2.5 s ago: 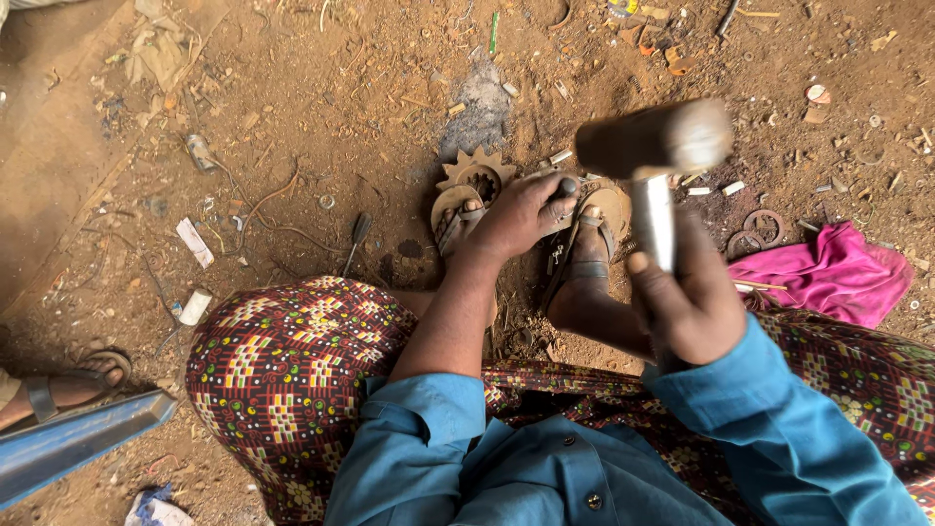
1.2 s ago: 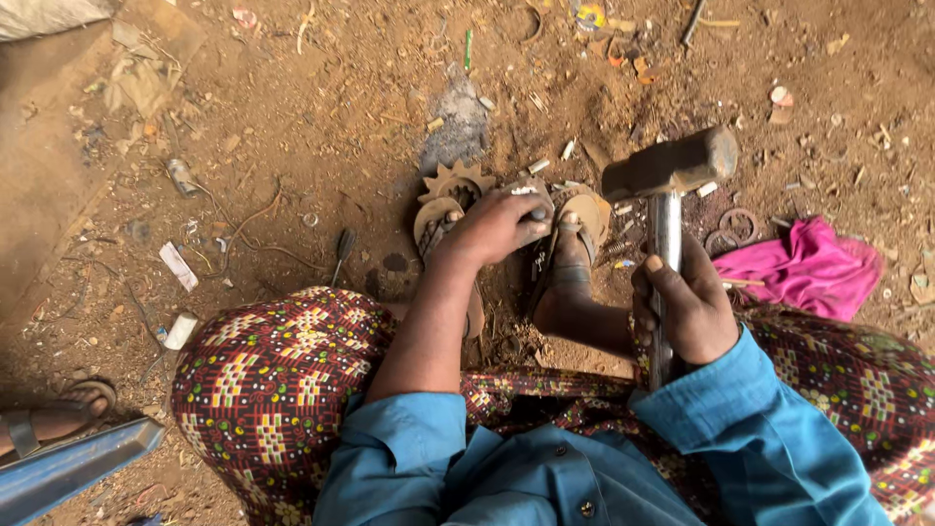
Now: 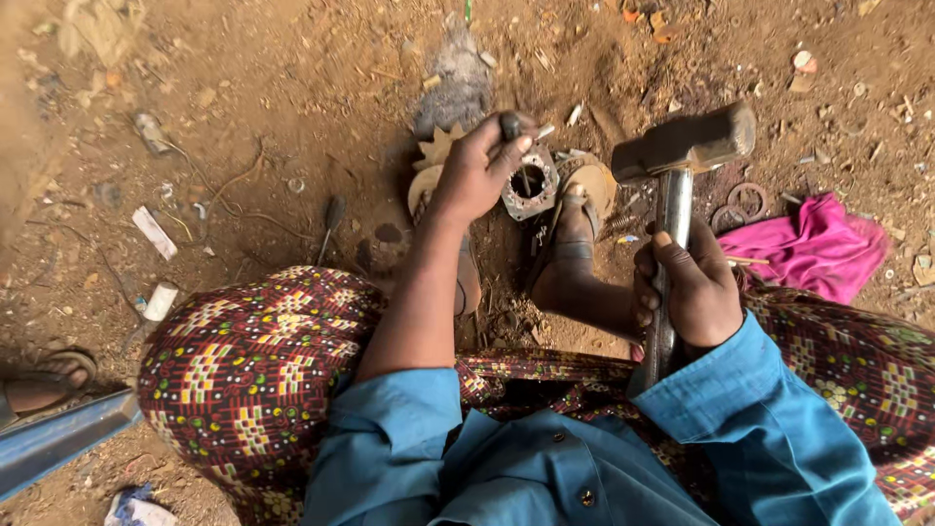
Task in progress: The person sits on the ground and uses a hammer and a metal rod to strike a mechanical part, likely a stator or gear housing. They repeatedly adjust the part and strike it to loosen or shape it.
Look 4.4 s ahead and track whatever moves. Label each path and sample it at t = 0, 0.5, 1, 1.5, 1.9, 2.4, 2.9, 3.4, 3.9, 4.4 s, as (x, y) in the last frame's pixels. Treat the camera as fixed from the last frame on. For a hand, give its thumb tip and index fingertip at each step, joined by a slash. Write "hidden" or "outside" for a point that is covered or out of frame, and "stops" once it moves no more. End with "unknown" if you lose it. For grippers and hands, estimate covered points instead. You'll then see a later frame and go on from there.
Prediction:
steel-handled sledge hammer: (675, 197) (689, 183) (693, 189) (660, 194) (684, 190) (688, 192) (665, 181) (675, 183) (701, 187) (677, 195)
dark metal punch rod: (516, 143) (526, 154) (566, 180) (550, 175) (548, 144) (538, 171) (552, 174) (560, 205) (509, 146) (472, 146)
left hand: (528, 136)/(532, 115) (540, 160)/(541, 140) (568, 193)/(568, 168) (559, 192)/(560, 171) (557, 166)/(557, 144) (550, 180)/(548, 159) (562, 189)/(559, 162) (571, 208)/(570, 192) (534, 149)/(540, 145) (467, 106)/(471, 97)
right hand: (663, 238)/(658, 230) (670, 237)/(667, 226) (664, 258)/(665, 226) (644, 258)/(644, 231) (666, 247)/(664, 232) (668, 248)/(669, 236) (633, 252)/(642, 218) (651, 249)/(652, 224) (680, 241)/(677, 228) (662, 246)/(659, 240)

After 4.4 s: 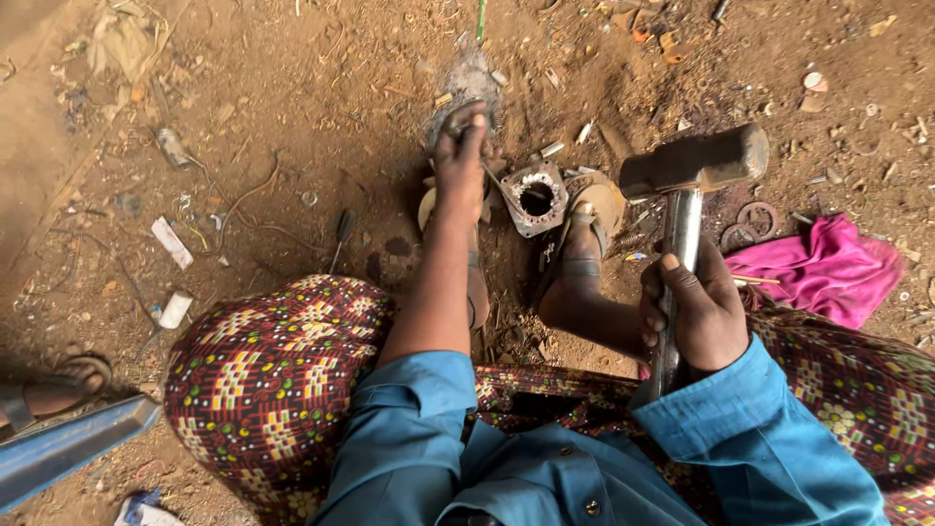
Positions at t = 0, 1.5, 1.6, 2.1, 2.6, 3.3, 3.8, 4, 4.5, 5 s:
steel-handled sledge hammer: (684, 212) (575, 163) (546, 171) (651, 153) (688, 159) (677, 152) (575, 164) (597, 164) (676, 147) (668, 153)
dark metal punch rod: (482, 161) (520, 159) (524, 162) (545, 176) (499, 124) (517, 135) (527, 149) (530, 154) (504, 125) (537, 143)
left hand: (478, 123)/(482, 114) (544, 158)/(543, 160) (541, 164)/(541, 164) (546, 159)/(562, 150) (531, 110)/(546, 94) (542, 124)/(558, 117) (559, 146)/(565, 135) (564, 150)/(564, 141) (534, 118)/(552, 117) (563, 133)/(577, 133)
right hand: (669, 262)/(666, 256) (567, 226)/(576, 191) (553, 228)/(559, 198) (631, 225)/(635, 192) (665, 220)/(672, 178) (646, 222)/(655, 183) (573, 221)/(579, 195) (590, 230)/(596, 194) (647, 218)/(661, 169) (638, 223)/(651, 177)

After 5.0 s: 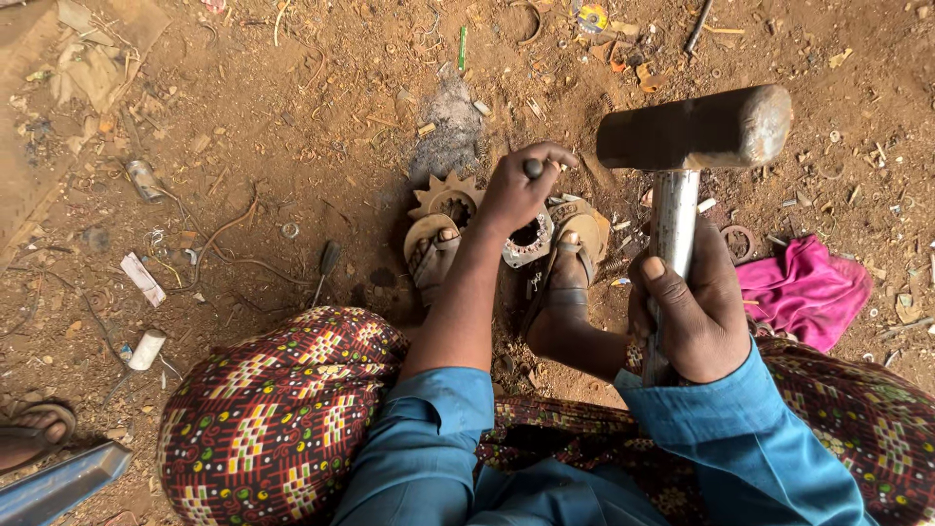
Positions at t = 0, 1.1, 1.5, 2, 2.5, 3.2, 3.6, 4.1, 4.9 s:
steel-handled sledge hammer: (676, 193) (694, 184) (760, 214) (751, 237) (723, 237) (641, 245) (635, 248) (618, 253) (711, 254)
dark metal punch rod: (532, 169) (501, 88) (523, 165) (541, 180) (545, 186) (569, 212) (566, 209) (568, 206) (571, 200)
left hand: (558, 160)/(572, 160) (560, 101)/(570, 103) (551, 160)/(566, 149) (568, 176)/(585, 168) (573, 179)/(588, 172) (594, 205)/(598, 201) (590, 221)/(594, 216) (589, 224)/(590, 220) (594, 202)/(606, 192)
right hand: (649, 263)/(658, 215) (672, 258)/(671, 224) (724, 283)/(725, 245) (717, 300)/(718, 267) (694, 307)/(699, 255) (629, 309)/(637, 275) (619, 316)/(635, 268) (612, 306)/(627, 263) (684, 324)/(679, 298)

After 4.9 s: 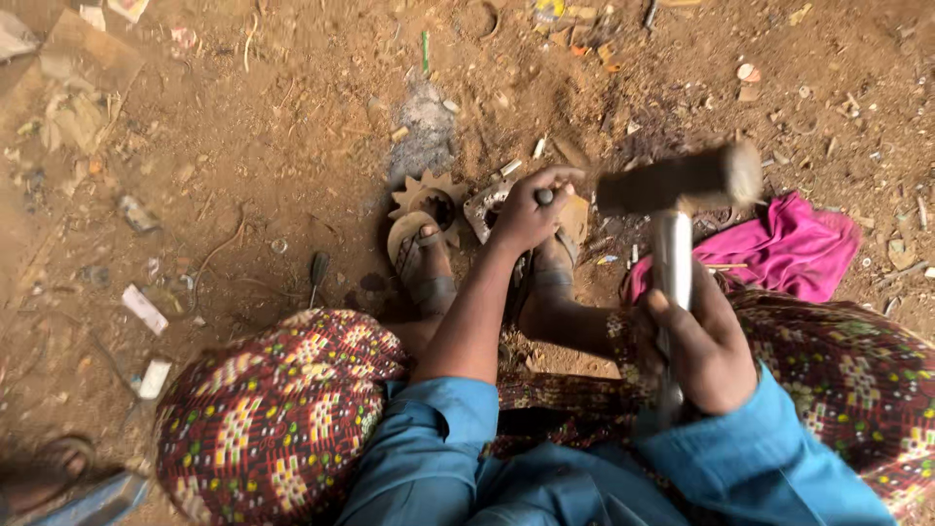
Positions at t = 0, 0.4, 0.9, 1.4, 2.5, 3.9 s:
steel-handled sledge hammer: (671, 234) (661, 268) (662, 263) (659, 280) (639, 311) (631, 304)
dark metal punch rod: (544, 197) (556, 213) (546, 130) (494, 167) hidden hidden
screwdriver with dark green handle: (317, 276) (317, 276) (317, 276) (317, 276) (317, 276) (398, 11)
left hand: (566, 197)/(576, 185) (574, 210)/(580, 212) (571, 128)/(570, 140) (518, 161)/(526, 152) (330, 299)/(298, 300) (417, 42)/(414, 15)
right hand: (653, 303)/(647, 279) (654, 313)/(650, 310) (656, 296)/(648, 309) (657, 301)/(651, 315) (643, 324)/(637, 333) (625, 307)/(619, 313)

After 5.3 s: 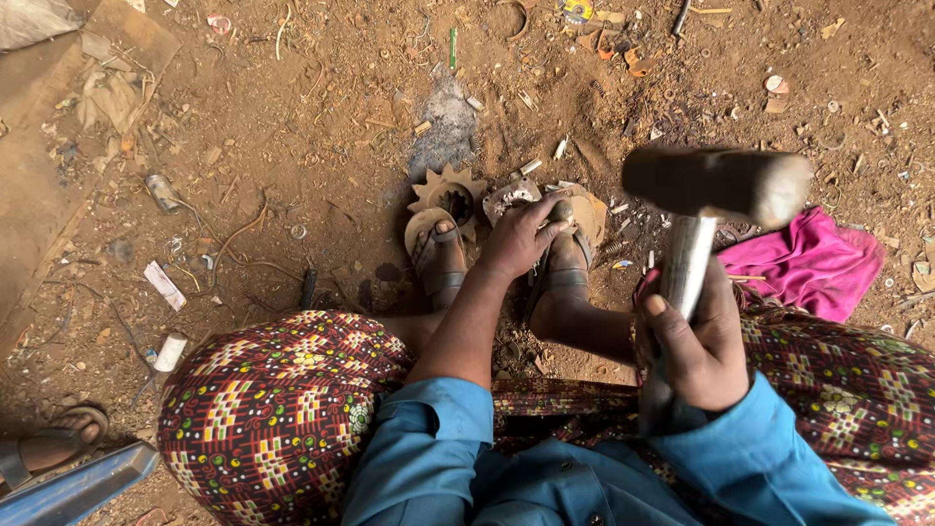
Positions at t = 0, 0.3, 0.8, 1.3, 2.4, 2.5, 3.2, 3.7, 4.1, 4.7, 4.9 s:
steel-handled sledge hammer: (692, 238) (595, 248) (596, 243) (659, 247) (654, 270) (653, 270) (652, 220) (556, 186) (622, 152) (657, 164) (670, 177)
screwdriver with dark green handle: (560, 213) (543, 229) (550, 216) (556, 203) (482, 142) (486, 146) (525, 163) (527, 172) (529, 180) (494, 179) (482, 188)
left hand: (565, 227)/(563, 192) (556, 230)/(556, 194) (558, 233)/(558, 204) (578, 209)/(562, 203) (505, 145)/(508, 140) (508, 153)/(511, 145) (546, 169)/(551, 166) (545, 184)/(547, 172) (556, 180)/(558, 172) (509, 152)/(511, 169) (485, 160)/(465, 150)
right hand: (653, 310)/(662, 280) (597, 307)/(601, 258) (594, 300)/(600, 257) (635, 296)/(639, 288) (641, 301)/(639, 303) (638, 300)/(637, 305) (626, 288)/(633, 258) (560, 247)/(560, 202) (596, 233)/(609, 183) (627, 238)/(635, 201) (640, 245)/(644, 218)

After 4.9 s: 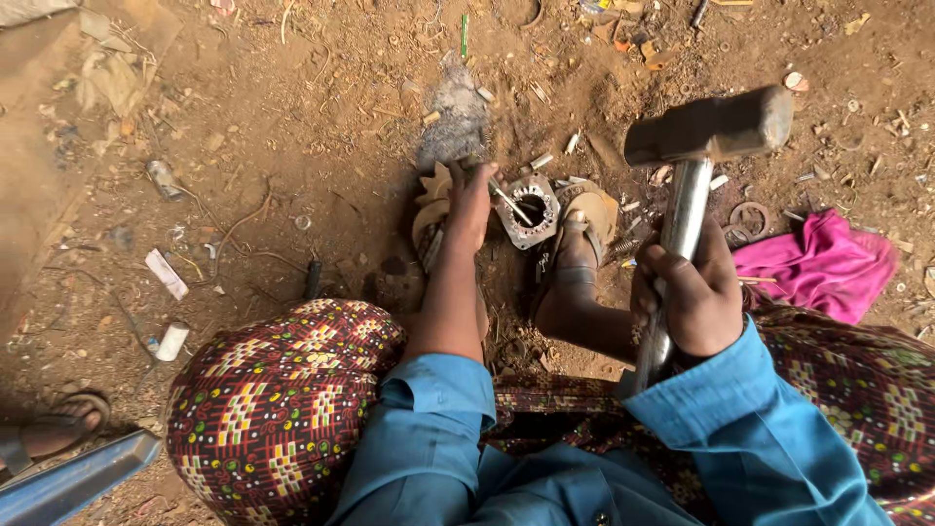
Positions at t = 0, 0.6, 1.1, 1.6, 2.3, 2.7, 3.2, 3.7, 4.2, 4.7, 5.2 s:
steel-handled sledge hammer: (691, 183) (680, 203) (648, 220) (622, 247) (578, 244) (648, 217) (658, 215) (671, 216) (604, 212) (654, 223) (683, 214)
screwdriver with dark green handle: (491, 186) (520, 198) (543, 208) (551, 221) (538, 223) (530, 225) (497, 184) (538, 212) (530, 213) (510, 198) (520, 163)
left hand: (495, 156)/(473, 146) (538, 201)/(534, 186) (558, 225)/(554, 200) (561, 238)/(556, 206) (544, 230)/(538, 199) (553, 224)/(553, 210) (513, 201)/(513, 172) (543, 228)/(547, 197) (538, 235)/(541, 203) (515, 192)/(518, 169) (535, 175)/(535, 143)
right hand: (656, 252)/(662, 224) (647, 274)/(655, 241) (621, 296)/(633, 250) (614, 318)/(615, 270) (588, 305)/(589, 248) (626, 284)/(631, 247) (634, 279)/(639, 255) (638, 295)/(650, 247) (595, 290)/(602, 246) (624, 280)/(633, 236) (644, 277)/(656, 245)

